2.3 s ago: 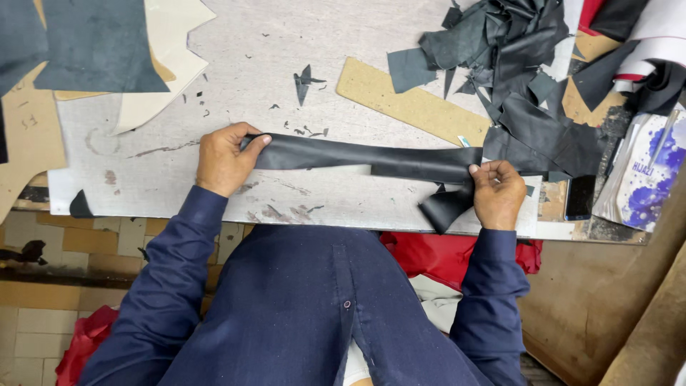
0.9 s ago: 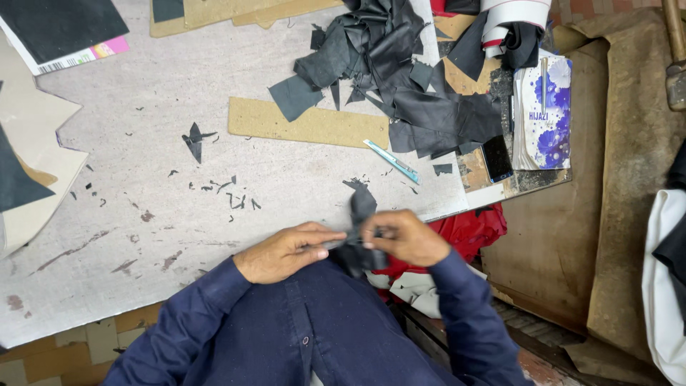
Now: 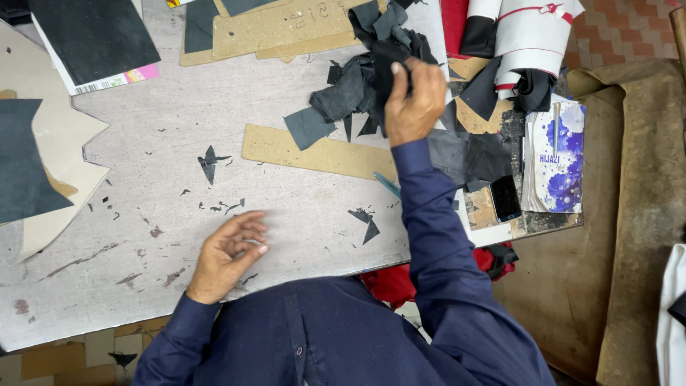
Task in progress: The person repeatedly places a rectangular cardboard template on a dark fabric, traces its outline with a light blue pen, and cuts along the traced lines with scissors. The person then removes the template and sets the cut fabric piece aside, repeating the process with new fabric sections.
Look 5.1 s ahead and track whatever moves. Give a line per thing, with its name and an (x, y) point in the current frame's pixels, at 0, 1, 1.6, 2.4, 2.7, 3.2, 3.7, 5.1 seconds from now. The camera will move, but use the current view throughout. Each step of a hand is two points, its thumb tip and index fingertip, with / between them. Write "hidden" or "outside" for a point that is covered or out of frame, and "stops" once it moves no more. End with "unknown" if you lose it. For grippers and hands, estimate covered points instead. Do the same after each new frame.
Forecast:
rectangular cardboard template: (319, 153) (319, 153) (319, 153) (319, 153) (308, 148) (303, 125) (291, 215) (272, 213)
wide dark leather piece: hidden (268, 199) (256, 204) (251, 205) (282, 199) (274, 200) (262, 187) (262, 187)
left hand: (269, 248)/(261, 211) (189, 218)/(191, 223) (202, 213)/(193, 208) (249, 245)/(245, 209) (264, 243)/(230, 188) (252, 257)/(221, 212) (228, 247)/(216, 226) (231, 246)/(227, 230)
right hand: (393, 61)/(405, 62) (322, 202)/(316, 190) (272, 266)/(284, 206) (264, 226)/(255, 198) (346, 177)/(344, 146) (366, 138)/(346, 127) (319, 235)/(307, 217) (300, 232)/(301, 211)

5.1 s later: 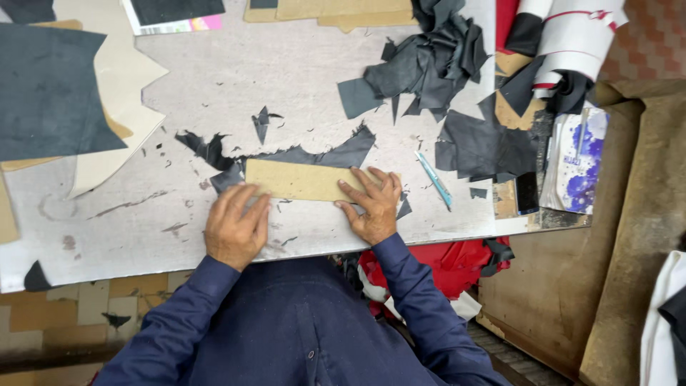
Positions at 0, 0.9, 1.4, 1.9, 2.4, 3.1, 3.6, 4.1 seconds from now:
rectangular cardboard template: (313, 181) (320, 181) (329, 187) (325, 180) (346, 184) (331, 184) (334, 187) (290, 125)
light blue cutter: (434, 178) (449, 153) (413, 159) (376, 164) (337, 170) hidden hidden (360, 207)
left hand: (272, 208)/(271, 192) (333, 242)/(323, 197) (338, 240)/(328, 194) (340, 240)/(328, 194) (332, 231)/(319, 201) (279, 168)/(305, 167) (282, 184)/(304, 165) (261, 164)/(257, 134)
right hand: (336, 203)/(340, 183) (446, 163)/(449, 146) (278, 178)/(254, 181) (281, 126)/(258, 125) (300, 170)/(286, 159) (302, 207)/(282, 198) (400, 216)/(387, 202) (358, 213)/(365, 194)

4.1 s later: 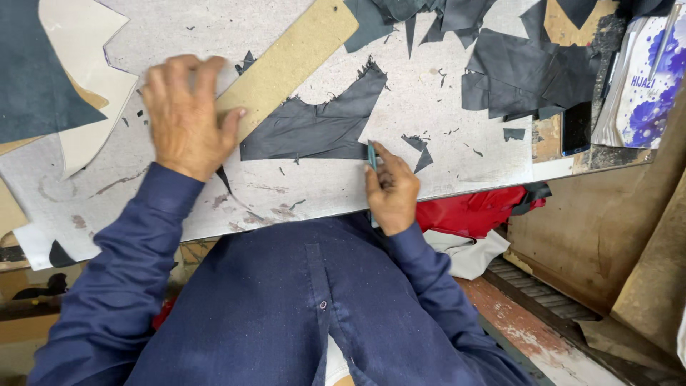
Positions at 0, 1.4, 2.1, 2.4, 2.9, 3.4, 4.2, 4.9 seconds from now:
rectangular cardboard template: (281, 66) (269, 74) (211, 30) (194, 14) stops
light blue cutter: (372, 158) (586, 110) (365, 128) (400, 171) (416, 92) (387, 60) (336, 3) (414, 239)
wide dark leather piece: (311, 129) (517, 99) hidden hidden hidden hidden hidden hidden
jagged dark leather offcut: hidden (346, 98) (334, 117) (370, 147) hidden hidden hidden hidden
dark leather scrap with narrow strap: hidden hidden hidden hidden hidden (291, 176) (318, 94) (397, 248)
small grey-green leather patch: (368, 24) (368, 24) (368, 24) (368, 24) (368, 24) (368, 24) (311, 8) (413, 258)
left hand: (253, 119)/(244, 84) (332, 153)/(328, 146) (202, 99)/(140, 59) (224, 126)/(211, 104) (357, 184)/(368, 164) (305, 176)/(305, 136) (284, 114)/(253, 74) (370, 232)/(393, 219)
right hand: (371, 164)/(378, 142) (553, 88)/(572, 82) (358, 137)/(366, 127) (396, 173)/(392, 166) (398, 92)/(409, 63) (317, 165)/(317, 162) (311, 18)/outside (419, 247)/(408, 236)

